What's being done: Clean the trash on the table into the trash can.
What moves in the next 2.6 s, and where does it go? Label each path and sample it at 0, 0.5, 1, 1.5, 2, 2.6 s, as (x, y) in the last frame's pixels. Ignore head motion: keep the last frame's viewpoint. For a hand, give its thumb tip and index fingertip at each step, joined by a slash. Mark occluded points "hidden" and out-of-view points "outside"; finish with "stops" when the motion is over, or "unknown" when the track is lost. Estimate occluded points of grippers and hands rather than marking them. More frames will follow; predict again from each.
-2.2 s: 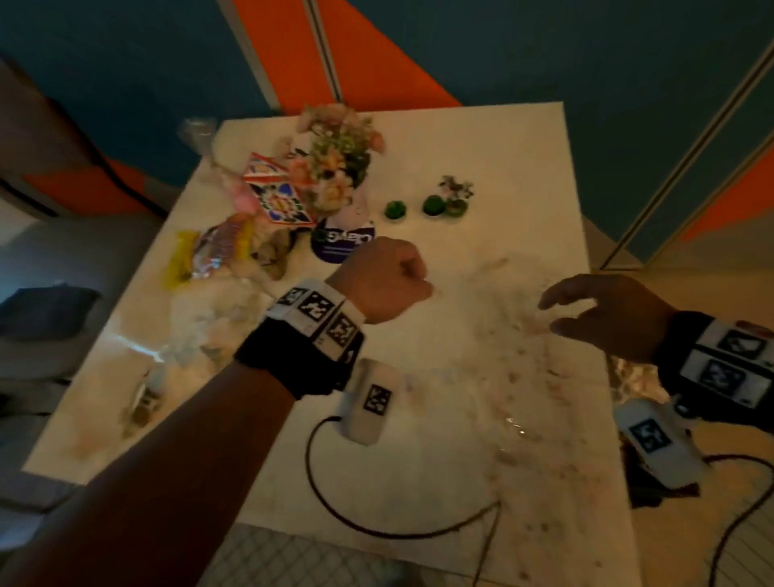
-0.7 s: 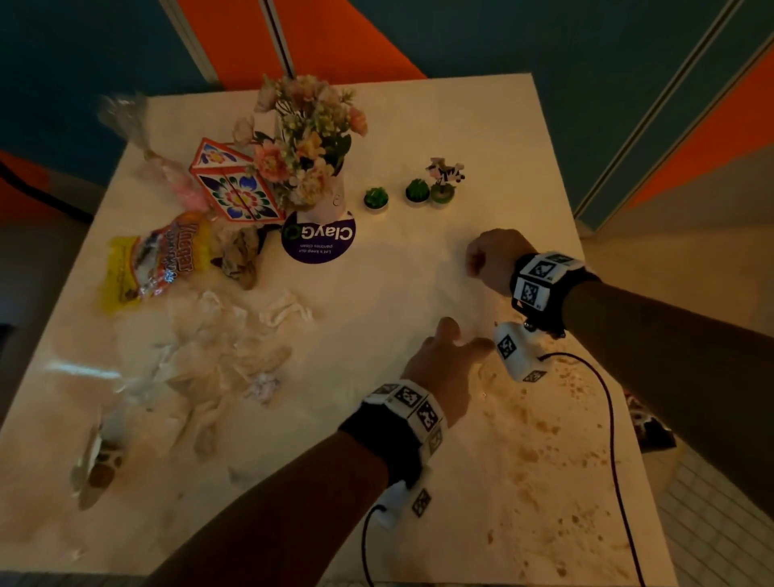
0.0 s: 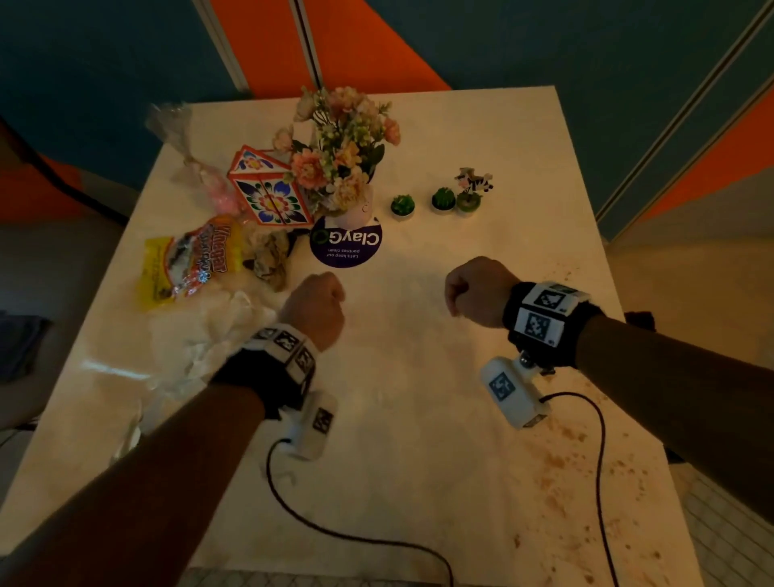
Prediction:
small printed paper ball: (291, 388) (291, 388) (291, 388) (313, 355) (421, 314) (372, 380)
long stained tissue strip: (282, 368) (282, 368) (282, 368) (310, 354) (322, 323) (272, 321)
left hand: (327, 300)/(339, 298) (334, 314)/(322, 305) (231, 351)/(238, 353) (281, 384)/(269, 377) (270, 354)/(266, 370) (225, 400)/(231, 397)
right hand: (466, 300)/(456, 313) (367, 412)/(377, 358) (289, 393)/(302, 351) (310, 359)/(312, 354) (407, 320)/(412, 323) (372, 387)/(372, 380)

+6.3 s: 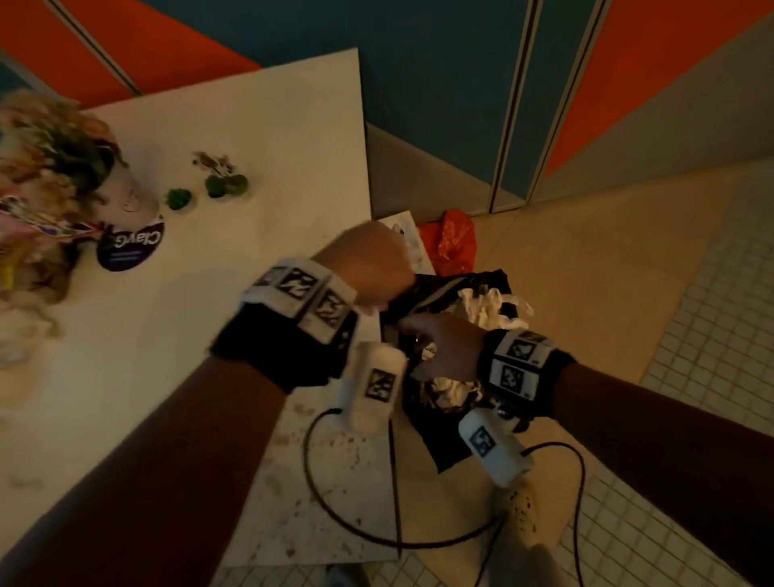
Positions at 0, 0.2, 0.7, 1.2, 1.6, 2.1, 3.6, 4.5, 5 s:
crumpled brown and black wrapper: (42, 272) (42, 272) (42, 272) (42, 272) (42, 272) (41, 286) (36, 271) (492, 338) hidden
bunch of torn white tissues: (22, 339) (22, 339) (22, 339) (22, 339) (22, 339) (17, 322) outside (462, 314) (457, 333)
left hand: (405, 273)/(406, 283) (262, 278)/(266, 283) outside outside (7, 385)/(4, 356) (3, 370)/(20, 318) outside (478, 357)/(463, 335) (462, 391)/(452, 364)
right hand: (409, 374)/(398, 327) (393, 370)/(384, 330) (231, 317)/(238, 311) outside/(31, 282) (3, 322)/outside (35, 299)/(47, 281) (56, 286)/(43, 282) (509, 364)/(503, 346) (473, 380)/(468, 361)

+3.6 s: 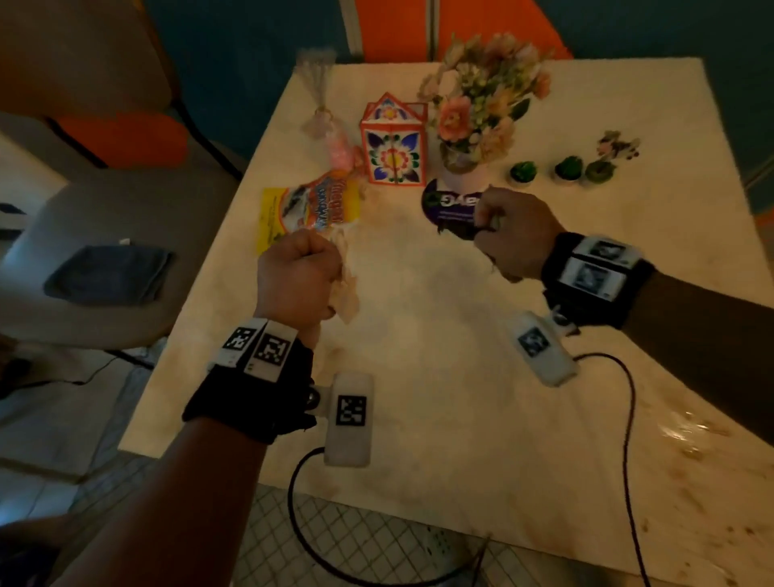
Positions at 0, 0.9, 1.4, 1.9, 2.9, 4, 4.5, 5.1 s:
crumpled brown and black wrapper: (460, 215) outside hidden hidden hidden hidden hidden hidden
crushed spotted paper cup: (251, 382) (251, 382) (251, 382) (251, 382) (251, 382) hidden (255, 319) hidden
bunch of torn white tissues: (342, 284) outside (713, 377) outside hidden hidden hidden hidden
white paper napkin: hidden hidden hidden hidden hidden (307, 359) (307, 359) (299, 345)
left hand: (335, 267)/(341, 265) outside/(770, 385) (722, 441)/(696, 407) outside/(757, 387) (495, 194)/(484, 191) (299, 408)/(301, 330) (278, 361)/(257, 316) (249, 263)/(249, 237)
right hand: (481, 235)/(481, 229) outside (725, 431)/(708, 408) outside (643, 331)/(630, 310) (382, 431)/(367, 400) (354, 366)/(356, 366) (318, 355)/(303, 356)

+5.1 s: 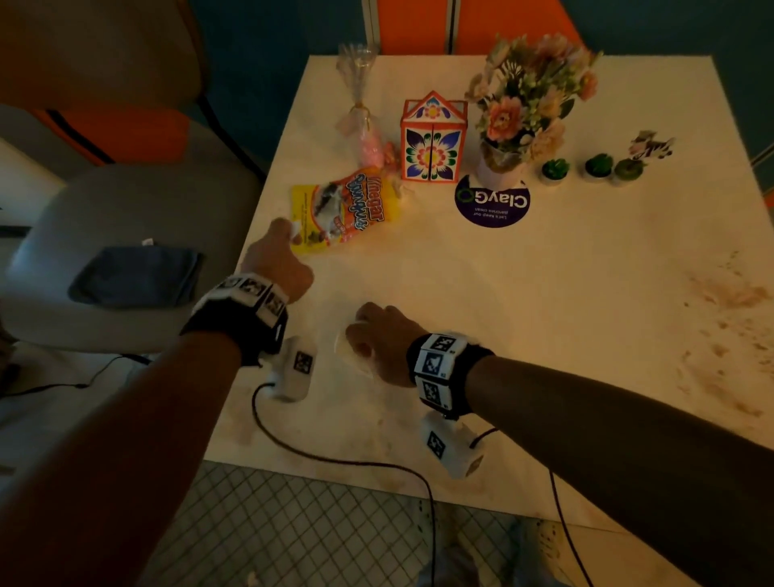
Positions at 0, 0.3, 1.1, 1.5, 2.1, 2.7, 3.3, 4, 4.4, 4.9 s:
yellow snack bag: (343, 207) (357, 199) (298, 227) (301, 247) (374, 231) (435, 221) (406, 353) (354, 245) (534, 214) outside
white paper napkin: (353, 345) (431, 298) (400, 202) (379, 221) (497, 234) (642, 259) (711, 290) outside outside outside
left hand: (297, 265)/(295, 238) (381, 248)/(359, 179) (295, 230)/(291, 250) (297, 254)/(283, 249) (361, 235)/(342, 225) (447, 234)/(431, 209) (408, 373)/(372, 330) (404, 260)/(357, 256) (560, 229)/(522, 218) outside
right hand: (371, 354)/(358, 355) (439, 314)/(426, 300) (396, 220)/(402, 194) (384, 229)/(388, 200) (494, 250)/(490, 218) (627, 267)/(633, 234) (694, 301)/(691, 262) outside outside outside

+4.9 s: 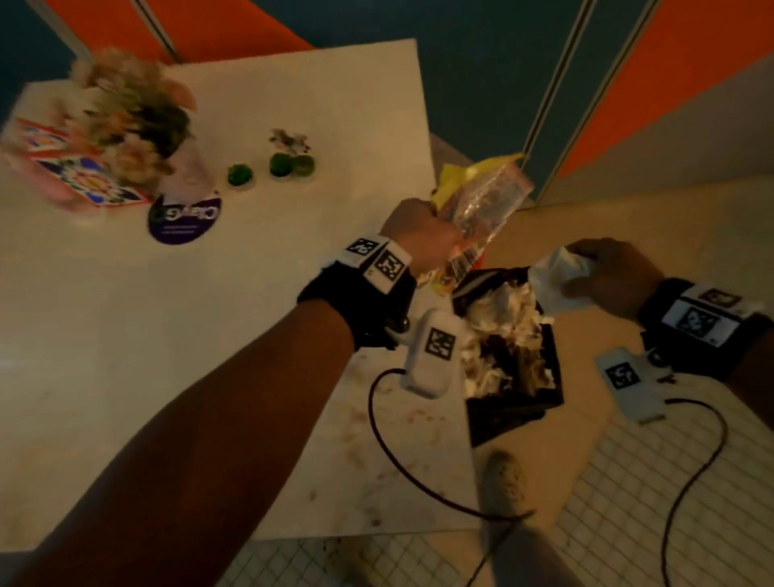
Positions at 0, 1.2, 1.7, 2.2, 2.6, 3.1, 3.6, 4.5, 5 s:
yellow snack bag: (476, 212) hidden hidden (504, 315) (528, 306) (515, 319) stops
white paper napkin: (559, 278) (497, 306) (514, 324) (534, 345) hidden hidden hidden hidden hidden
left hand: (463, 232)/(454, 244) (488, 361)/(470, 355) unknown
right hand: (558, 289)/(561, 254) (505, 334)/(502, 305) unknown

